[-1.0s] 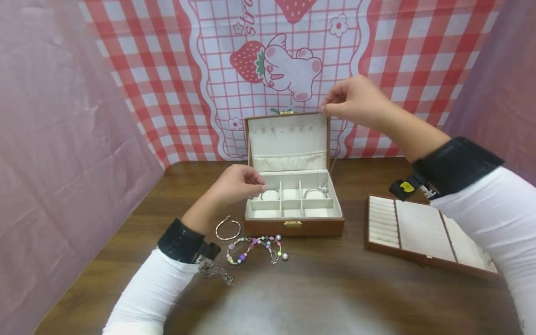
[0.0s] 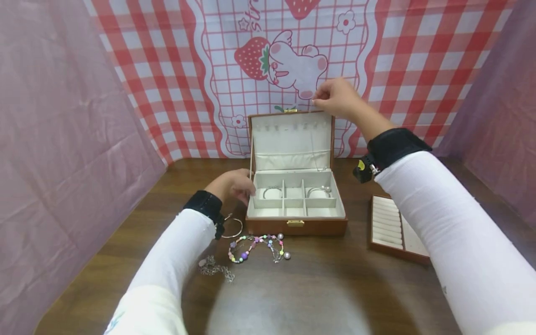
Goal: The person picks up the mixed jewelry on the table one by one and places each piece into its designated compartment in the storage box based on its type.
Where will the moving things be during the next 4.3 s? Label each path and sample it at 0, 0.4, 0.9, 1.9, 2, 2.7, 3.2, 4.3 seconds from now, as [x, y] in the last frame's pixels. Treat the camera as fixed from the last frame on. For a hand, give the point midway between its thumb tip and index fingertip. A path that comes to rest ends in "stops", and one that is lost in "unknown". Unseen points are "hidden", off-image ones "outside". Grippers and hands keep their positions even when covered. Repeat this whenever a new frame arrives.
right hand: [319, 103] [321, 98] [320, 118] [326, 122] [325, 120] [318, 120] [321, 116] [331, 161]

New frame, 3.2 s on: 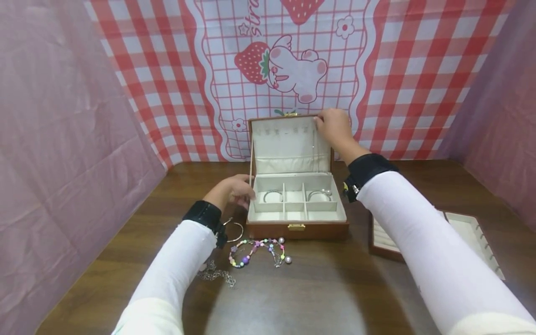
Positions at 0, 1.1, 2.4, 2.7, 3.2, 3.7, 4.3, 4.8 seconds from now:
left hand: [260, 188] [261, 188] [261, 187] [258, 165] [300, 150] [303, 154] [304, 156] [304, 162]
right hand: [321, 119] [331, 164] [328, 168] [326, 162] [324, 151] [325, 134] [321, 123] [319, 115]

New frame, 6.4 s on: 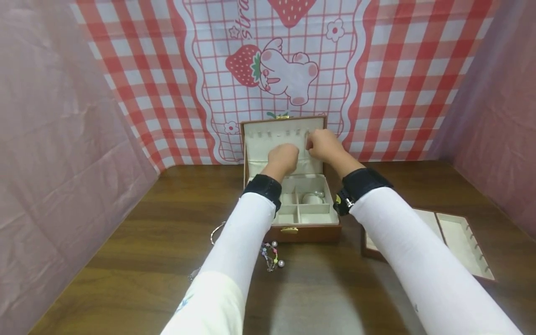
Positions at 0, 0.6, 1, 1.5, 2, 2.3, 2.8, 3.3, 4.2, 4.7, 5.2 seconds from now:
left hand: [296, 163] [294, 164] [295, 165] [282, 179] [261, 193] [245, 197] [229, 200] [222, 213] [225, 225] [224, 223] [218, 211]
right hand: [315, 149] [319, 157] [315, 167] [308, 184] [303, 199] [304, 208] [304, 213] [297, 220] [294, 225] [295, 225] [297, 221]

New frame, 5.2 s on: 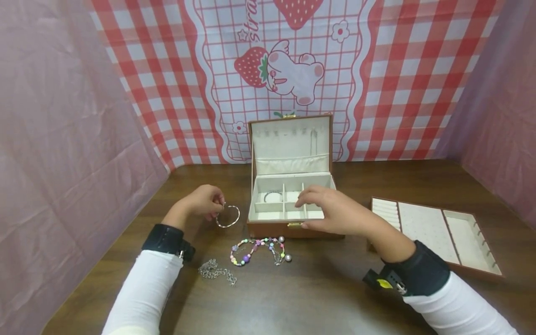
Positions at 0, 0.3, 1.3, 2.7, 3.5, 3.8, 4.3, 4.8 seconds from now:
twisted silver bangle: [228, 216] [228, 208] [240, 194] [285, 206] [297, 202] [299, 201] [303, 195] [305, 192]
left hand: [227, 207] [227, 200] [237, 186] [277, 194] [286, 193] [283, 192] [259, 194] [258, 209]
right hand: [303, 216] [304, 214] [308, 208] [307, 196] [310, 196] [312, 194] [317, 189] [319, 187]

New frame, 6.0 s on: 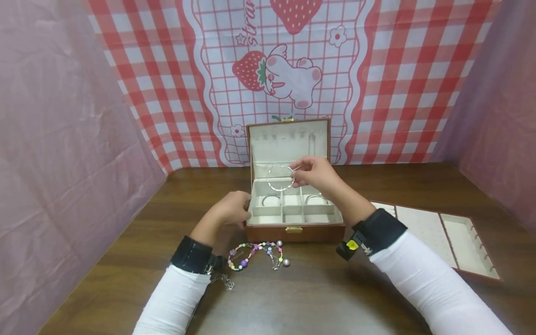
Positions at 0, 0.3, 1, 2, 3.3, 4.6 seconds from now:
twisted silver bangle: [281, 178] [275, 175] [273, 210] [268, 217] [271, 222] [271, 222]
left hand: [256, 212] [256, 213] [256, 214] [255, 213] [256, 213] [225, 259]
right hand: [295, 172] [288, 168] [279, 198] [272, 205] [290, 226] [294, 223]

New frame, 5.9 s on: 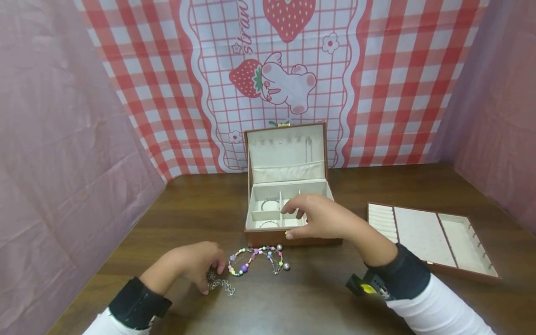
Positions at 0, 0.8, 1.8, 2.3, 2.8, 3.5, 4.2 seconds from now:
chunky silver chain: [219, 283] [222, 282] [241, 246] [276, 240] [299, 218] [300, 208] [312, 208]
left hand: [216, 282] [218, 270] [242, 237] [276, 222] [299, 203] [303, 195] [300, 188]
right hand: [289, 224] [288, 225] [289, 222] [293, 213] [302, 204] [305, 197] [310, 187]

